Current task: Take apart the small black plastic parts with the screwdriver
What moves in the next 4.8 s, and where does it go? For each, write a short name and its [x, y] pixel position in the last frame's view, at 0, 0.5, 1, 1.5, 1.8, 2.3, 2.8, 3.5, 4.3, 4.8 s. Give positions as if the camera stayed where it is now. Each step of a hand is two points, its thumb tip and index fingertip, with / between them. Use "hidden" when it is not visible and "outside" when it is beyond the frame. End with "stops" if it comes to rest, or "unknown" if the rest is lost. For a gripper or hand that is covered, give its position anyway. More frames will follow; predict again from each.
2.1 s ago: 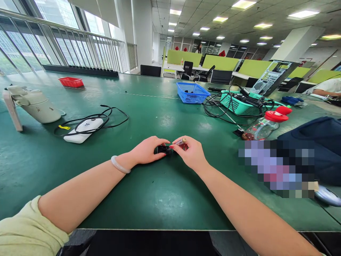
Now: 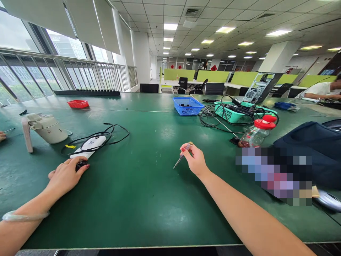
black plastic housing: [82, 165] [74, 163] [77, 170] [74, 170] [74, 171] [76, 170] [77, 170] [77, 171] stops
left hand: [88, 162]/[86, 160] [80, 160]/[78, 156] [81, 162]/[76, 162] [64, 164]/[68, 158] [71, 166]/[74, 161] [73, 169]/[76, 161] [73, 168]/[78, 160] [73, 170]/[77, 164] [66, 174]/[71, 165] [66, 174]/[72, 164]

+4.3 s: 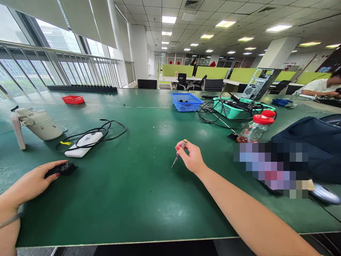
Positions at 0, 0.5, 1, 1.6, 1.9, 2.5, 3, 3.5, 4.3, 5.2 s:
clear-handled screwdriver: [179, 154] [179, 154] [179, 153] [179, 154] [179, 154] [181, 146] [180, 147] [177, 150] [182, 145] [185, 143]
black plastic housing: [68, 169] [70, 170] [69, 169] [67, 168] [68, 170] [158, 154] [165, 154] [165, 154] [166, 153] [167, 156]
left hand: [60, 171]/[65, 162] [60, 171]/[66, 161] [53, 159]/[56, 150] [70, 166]/[74, 154] [72, 164]/[71, 157] [158, 158]/[164, 150] [165, 157]/[168, 146] [165, 157]/[166, 147] [165, 157]/[166, 154] [167, 159]/[168, 155]
right hand: [177, 146]/[177, 151] [177, 147]/[177, 151] [176, 147]/[177, 152] [177, 147]/[177, 152] [177, 146]/[177, 151] [180, 143]/[184, 140] [178, 147]/[179, 145] [176, 152]/[174, 150] [181, 143]/[185, 140] [187, 139]/[191, 137]

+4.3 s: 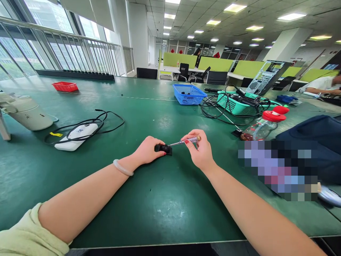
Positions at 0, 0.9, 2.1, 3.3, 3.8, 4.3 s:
right hand: [185, 140]/[188, 137] [191, 136]/[195, 133] [189, 133]/[192, 134] [191, 136]/[191, 133] [189, 138]/[190, 134] [188, 139]/[187, 133]

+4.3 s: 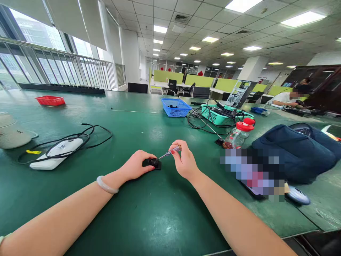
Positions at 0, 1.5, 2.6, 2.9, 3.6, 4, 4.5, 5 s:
right hand: [173, 150]/[172, 145] [173, 138]/[175, 132] [175, 139]/[176, 136] [172, 141]/[174, 139] [173, 141]/[176, 140] [174, 142]/[176, 142] [174, 144]/[177, 144] [173, 144]/[177, 147]

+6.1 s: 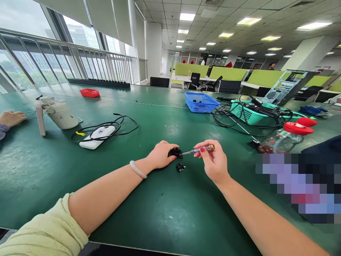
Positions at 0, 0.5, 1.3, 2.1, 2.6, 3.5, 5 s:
clear-handled screwdriver: [198, 151] [194, 151] [189, 154] [190, 149] [205, 145] [200, 149] [193, 152]
black plastic housing: [177, 153] [176, 152] [176, 151] [178, 153] [177, 152] [179, 159] [78, 156]
left hand: [175, 157]/[179, 147] [175, 156]/[179, 148] [177, 158]/[179, 149] [176, 156]/[180, 149] [168, 145]/[177, 139] [181, 164]/[186, 153] [83, 153]/[80, 148]
right hand: [201, 147]/[199, 146] [194, 150]/[194, 148] [187, 156]/[184, 153] [189, 147]/[189, 146] [208, 143]/[206, 142] [202, 144]/[201, 144] [194, 149]/[192, 151]

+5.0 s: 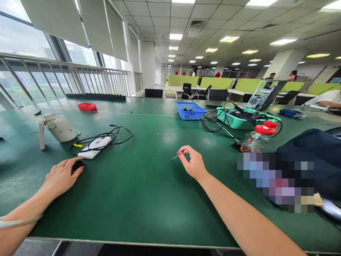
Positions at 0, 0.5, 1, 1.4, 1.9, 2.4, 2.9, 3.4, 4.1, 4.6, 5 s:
clear-handled screwdriver: [179, 155] [178, 155] [173, 157] [166, 152] [169, 158] [170, 157] [170, 151] [177, 148] [187, 154] [185, 153] [193, 151]
right hand: [180, 152]/[179, 154] [176, 154]/[175, 156] [172, 160]/[169, 158] [172, 168]/[164, 167] [171, 165]/[166, 166] [171, 165]/[167, 164] [176, 163]/[169, 161] [180, 155]/[175, 153] [182, 145]/[189, 157] [190, 169]/[184, 161] [196, 153]/[191, 153]

